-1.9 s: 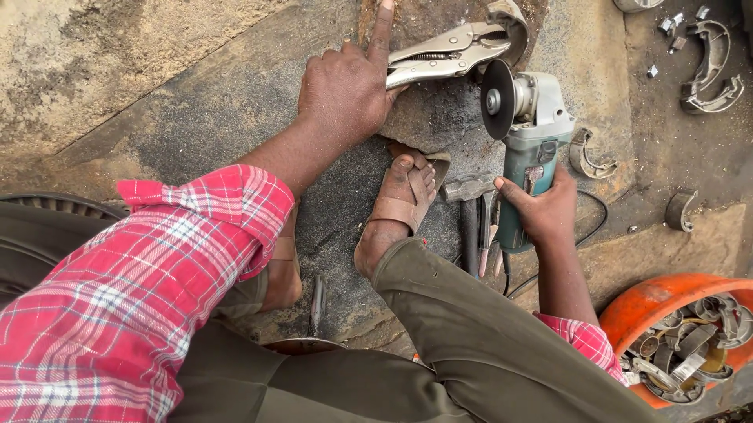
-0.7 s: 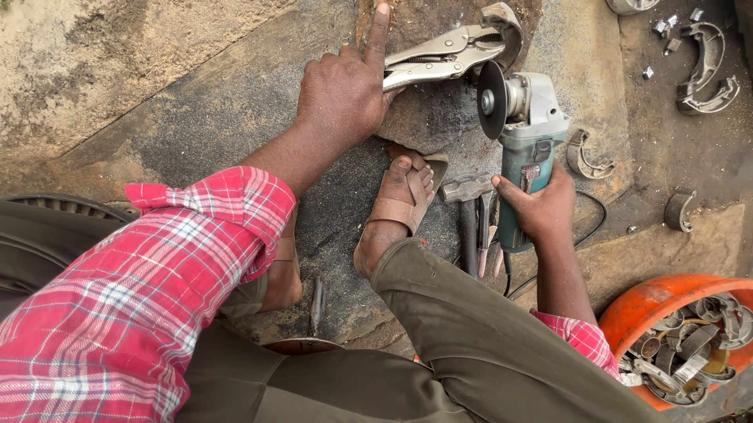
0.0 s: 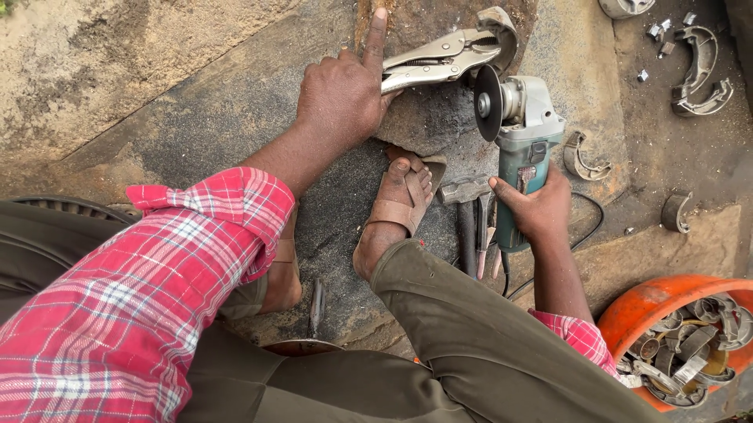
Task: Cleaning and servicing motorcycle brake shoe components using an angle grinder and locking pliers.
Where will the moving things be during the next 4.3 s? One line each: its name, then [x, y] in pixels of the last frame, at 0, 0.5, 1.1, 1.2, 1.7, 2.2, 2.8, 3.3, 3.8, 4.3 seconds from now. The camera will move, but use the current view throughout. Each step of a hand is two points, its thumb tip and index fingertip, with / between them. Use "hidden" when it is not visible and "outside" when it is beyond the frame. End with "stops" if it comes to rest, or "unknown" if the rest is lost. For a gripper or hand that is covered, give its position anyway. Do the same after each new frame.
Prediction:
left hand: [387, 94]/[374, 14] [391, 95]/[376, 12] [390, 96]/[377, 14] [391, 96]/[376, 14] [385, 94]/[374, 11] [367, 85]/[373, 11] stops
right hand: [493, 183]/[517, 170] [490, 184]/[515, 170] [491, 183]/[515, 170] [491, 183]/[516, 169] [492, 182]/[515, 169] [492, 181]/[517, 168] [489, 183]/[513, 171] [488, 178]/[512, 166] [486, 171]/[507, 152] [485, 170]/[508, 153]

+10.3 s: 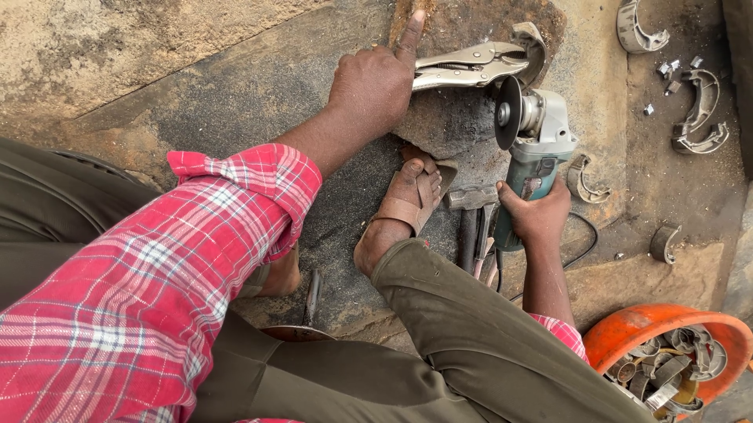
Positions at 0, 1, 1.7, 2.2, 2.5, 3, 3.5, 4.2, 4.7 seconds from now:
teal angle grinder: [535, 155] [534, 154] [563, 190] [549, 178] [543, 182] [553, 187] [560, 184] [598, 213] [598, 213]
silver locking pliers: [465, 68] [468, 66] [494, 78] [496, 99] [499, 103] [500, 99] [581, 140] stops
curved metal brake shoe: [537, 49] [538, 47] [576, 65] [571, 70] [570, 79] [570, 79] [553, 73] [517, 226] outside
left hand: [398, 83]/[410, 11] [393, 79]/[409, 8] [386, 113]/[375, 42] [369, 121]/[350, 108] [383, 126]/[348, 130] [389, 120]/[358, 100] [528, 42]/[528, 38] [489, 224]/[491, 209] [355, 258]/[370, 220]
right hand: [500, 186]/[525, 176] [499, 183]/[523, 172] [569, 208]/[541, 200] [539, 195]/[522, 192] [531, 195]/[530, 195] [540, 202]/[541, 202] [531, 206]/[543, 216] [499, 234]/[500, 226] [669, 230]/[669, 229]

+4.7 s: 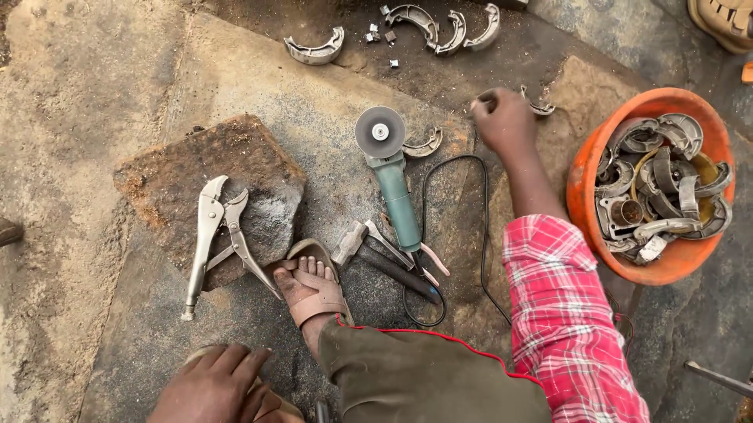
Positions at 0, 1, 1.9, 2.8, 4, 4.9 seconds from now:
silver locking pliers: [215, 235] [215, 235] [236, 236] [340, 246] [226, 309] [229, 296]
curved metal brake shoe: [425, 147] [251, 305] [210, 288] [202, 283] [213, 247] [205, 255]
left hand: [267, 387]/[265, 346] [267, 342]/[260, 312] [193, 298]/[195, 279] [180, 298]/[182, 273] [166, 280]/[178, 254] [167, 285]/[145, 254]
right hand: [476, 106]/[482, 102] [279, 335]/[267, 299] [279, 269]/[276, 270] [374, 253]/[341, 248] [310, 331]/[260, 313] [298, 307]/[256, 294]

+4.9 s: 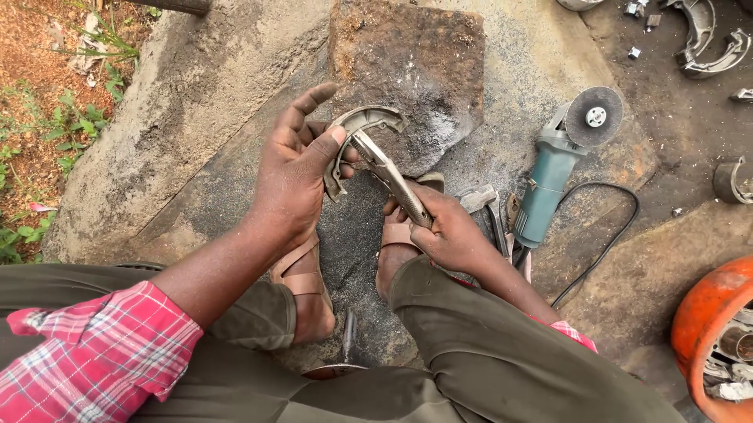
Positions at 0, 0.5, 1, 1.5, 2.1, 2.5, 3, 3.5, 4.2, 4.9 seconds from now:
silver locking pliers: [392, 179] [416, 208] [334, 126] [327, 121] [323, 119] [325, 121] [336, 123] [401, 178] [393, 186] [402, 178]
curved metal brake shoe: [347, 129] [319, 122] [350, 114] [347, 111] [351, 109] [353, 109] [360, 112] [355, 142] [360, 120] [375, 113]
left hand: [342, 135]/[331, 94] [324, 115]/[334, 95] [312, 113]/[326, 130] [313, 117]/[325, 133] [310, 119]/[326, 131] [313, 121]/[327, 132] [324, 126]/[334, 137] [359, 142]/[374, 138] [346, 146]/[359, 100] [349, 131]/[330, 91]
right hand: [417, 227]/[386, 192] [428, 257]/[393, 213] [429, 190]/[391, 209] [413, 196]/[432, 178] [449, 170]/[426, 188] [448, 175]/[439, 221] [453, 180]/[410, 189] [401, 254]/[349, 175] [398, 236]/[387, 211] [386, 222]/[392, 213]

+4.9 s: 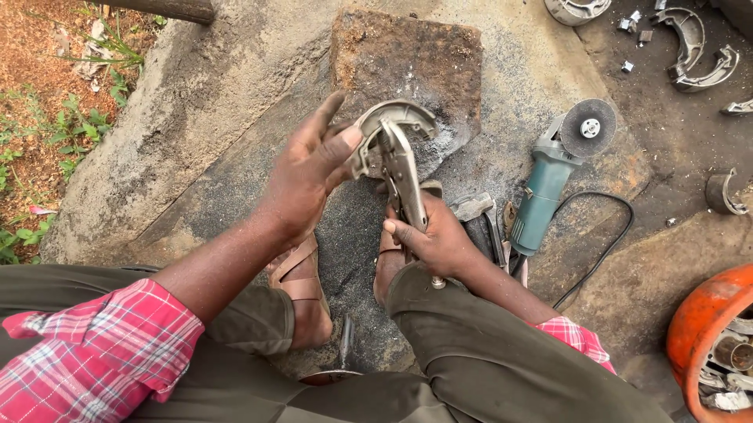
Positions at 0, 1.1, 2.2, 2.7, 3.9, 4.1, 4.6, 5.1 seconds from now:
teal angle grinder: [554, 172] [554, 172] [554, 172] [554, 172] [597, 168] [636, 158] [618, 189] [590, 181]
silver locking pliers: [402, 182] [450, 170] [407, 181] [395, 101] [406, 93] stops
curved metal brake shoe: [376, 119] [467, 94] [412, 108] [445, 57] [480, 51] stops
left hand: [353, 134]/[334, 97] [426, 250]/[409, 216] [357, 90]/[359, 85] [341, 147]/[348, 102] [504, 271]/[505, 195] [549, 251]/[549, 225] [538, 274]/[529, 247] [533, 266]/[522, 245]
right hand: [386, 226]/[392, 217] [402, 171]/[414, 181] [368, 204]/[385, 192] [358, 189]/[377, 139] [532, 200]/[541, 191] [610, 198]/[582, 168] [650, 201]/[580, 173] [561, 206]/[530, 195]

